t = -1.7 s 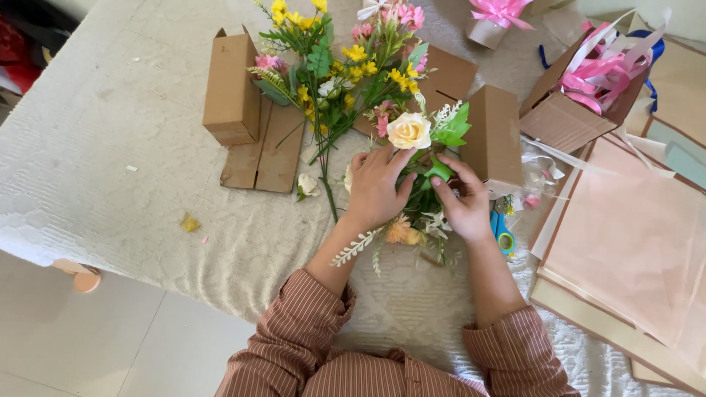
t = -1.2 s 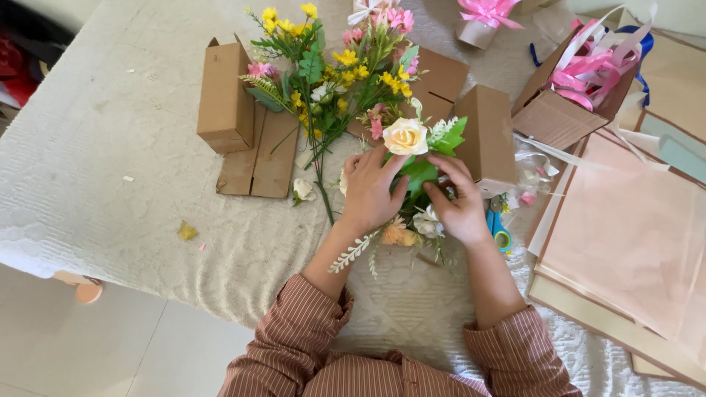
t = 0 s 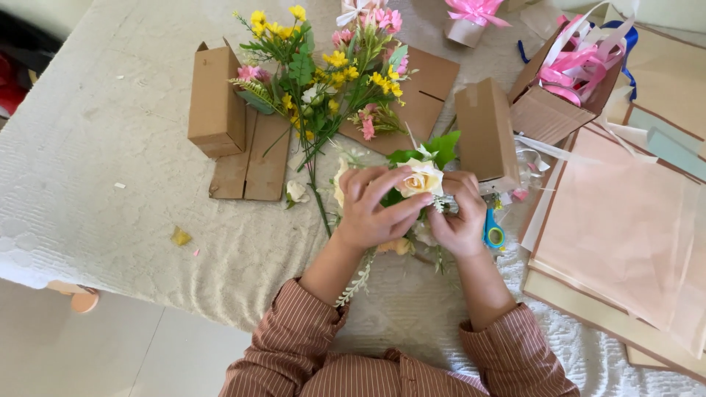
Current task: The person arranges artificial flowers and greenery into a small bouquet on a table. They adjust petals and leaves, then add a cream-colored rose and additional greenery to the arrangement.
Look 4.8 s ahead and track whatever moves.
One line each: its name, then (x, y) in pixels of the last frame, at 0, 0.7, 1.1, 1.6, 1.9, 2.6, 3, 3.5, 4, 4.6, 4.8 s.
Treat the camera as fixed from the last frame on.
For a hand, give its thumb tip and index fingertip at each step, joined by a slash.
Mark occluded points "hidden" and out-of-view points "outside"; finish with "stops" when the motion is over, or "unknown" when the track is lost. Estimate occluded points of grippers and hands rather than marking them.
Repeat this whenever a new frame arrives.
cream and peach artificial flower bunch: (406, 201) (403, 194) (403, 195) (409, 194) (410, 198) (408, 200) (412, 197) (410, 199) (411, 198) (416, 195) (420, 195)
left hand: (423, 205)/(429, 198) (397, 184)/(400, 158) (385, 184)/(396, 162) (413, 185)/(405, 162) (423, 192)/(414, 167) (408, 193)/(418, 187) (412, 197)/(421, 188) (408, 194)/(420, 189) (411, 196)/(430, 190) (415, 208)/(407, 179) (417, 210)/(414, 180)
right hand: (429, 193)/(435, 190) (442, 182)/(441, 175) (455, 174)/(453, 170) (445, 182)/(445, 176) (429, 191)/(428, 185) (422, 188)/(448, 172) (439, 175)/(432, 165) (427, 188)/(425, 173) (424, 191)/(422, 174) (435, 181)/(431, 172) (440, 176)/(437, 168)

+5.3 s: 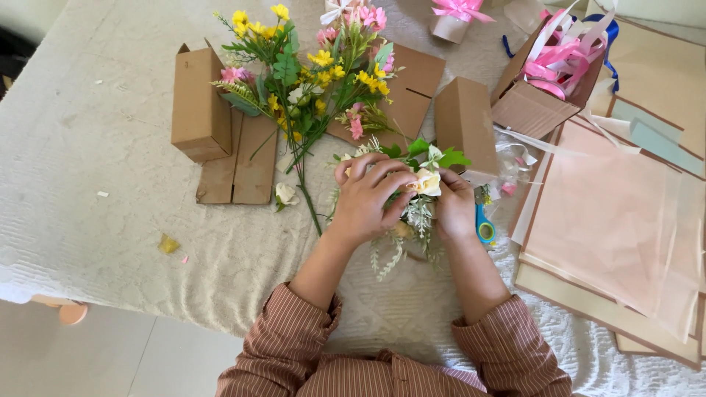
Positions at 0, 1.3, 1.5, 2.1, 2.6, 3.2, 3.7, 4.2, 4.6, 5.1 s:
left hand: (411, 190)/(416, 179) (415, 192)/(418, 181) (418, 192)/(421, 168) (428, 199)/(431, 175) (427, 204)/(428, 196) (411, 190)/(419, 193) (419, 190)/(425, 180) (414, 193)/(419, 183) (403, 185)/(412, 179) (416, 186)/(419, 180)
right hand: (429, 173)/(425, 166) (437, 176)/(434, 168) (426, 177)/(426, 168) (434, 191)/(450, 179) (446, 183)/(453, 186) (436, 193)/(435, 181) (428, 195)/(436, 177) (431, 197)/(432, 179) (439, 185)/(444, 177) (430, 193)/(445, 183)

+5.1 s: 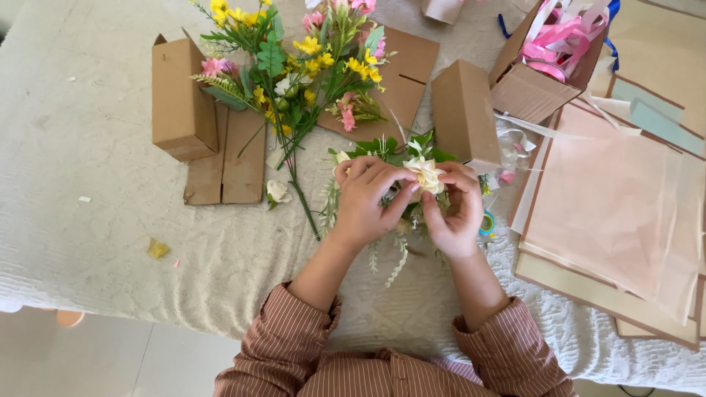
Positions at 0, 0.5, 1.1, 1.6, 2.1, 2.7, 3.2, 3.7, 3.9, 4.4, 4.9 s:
left hand: (410, 184)/(413, 177) (412, 182)/(411, 178) (407, 180)/(406, 174) (417, 195)/(417, 180) (408, 184)/(412, 173) (415, 186)/(414, 184) (404, 177)/(404, 175) (380, 160)/(380, 158) (382, 176)/(379, 179) (387, 194)/(383, 196) (381, 177)/(382, 180)
right hand: (425, 190)/(440, 179) (422, 190)/(435, 179) (431, 187)/(439, 185) (425, 191)/(442, 182) (448, 182)/(453, 180) (464, 184)/(467, 181) (453, 186)/(462, 180) (478, 168)/(474, 152) (436, 174)/(445, 142) (430, 177)/(423, 156) (414, 184)/(425, 161)

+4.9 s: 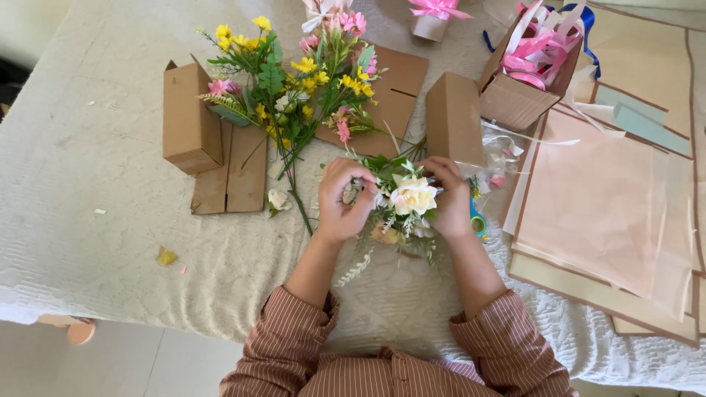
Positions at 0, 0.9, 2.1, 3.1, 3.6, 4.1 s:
cream and peach artificial flower bunch: (403, 203) (473, 212) (405, 181) (398, 136) (401, 127) (407, 126)
left hand: (375, 180)/(376, 183) (355, 158)/(360, 144) (385, 190)/(385, 167) (401, 201)/(412, 183) (406, 189)/(389, 186) (410, 193)/(388, 153)
right hand: (408, 188)/(418, 166) (489, 145)/(479, 143) (451, 177)/(443, 169) (408, 201)/(416, 185) (412, 188)/(418, 182) (421, 197)/(435, 182)

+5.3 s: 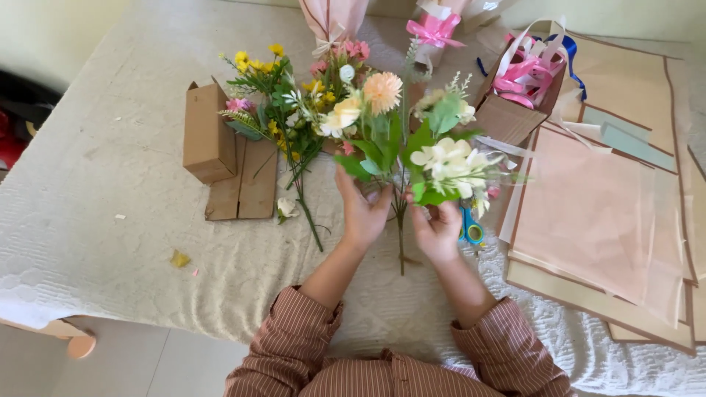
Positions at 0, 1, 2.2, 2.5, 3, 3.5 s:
cream and peach artificial flower bunch: (408, 149) (393, 160) (386, 165) stops
left hand: (390, 188)/(337, 151) (392, 197)/(384, 173) (395, 200)/(395, 194) (402, 216)/(403, 201) (394, 200)/(400, 189) (388, 199)/(396, 186)
right hand: (406, 201)/(414, 193) (399, 205)/(403, 196) (392, 234)/(426, 212) (396, 245)/(423, 218) (393, 239)/(395, 222) (402, 223)/(397, 212)

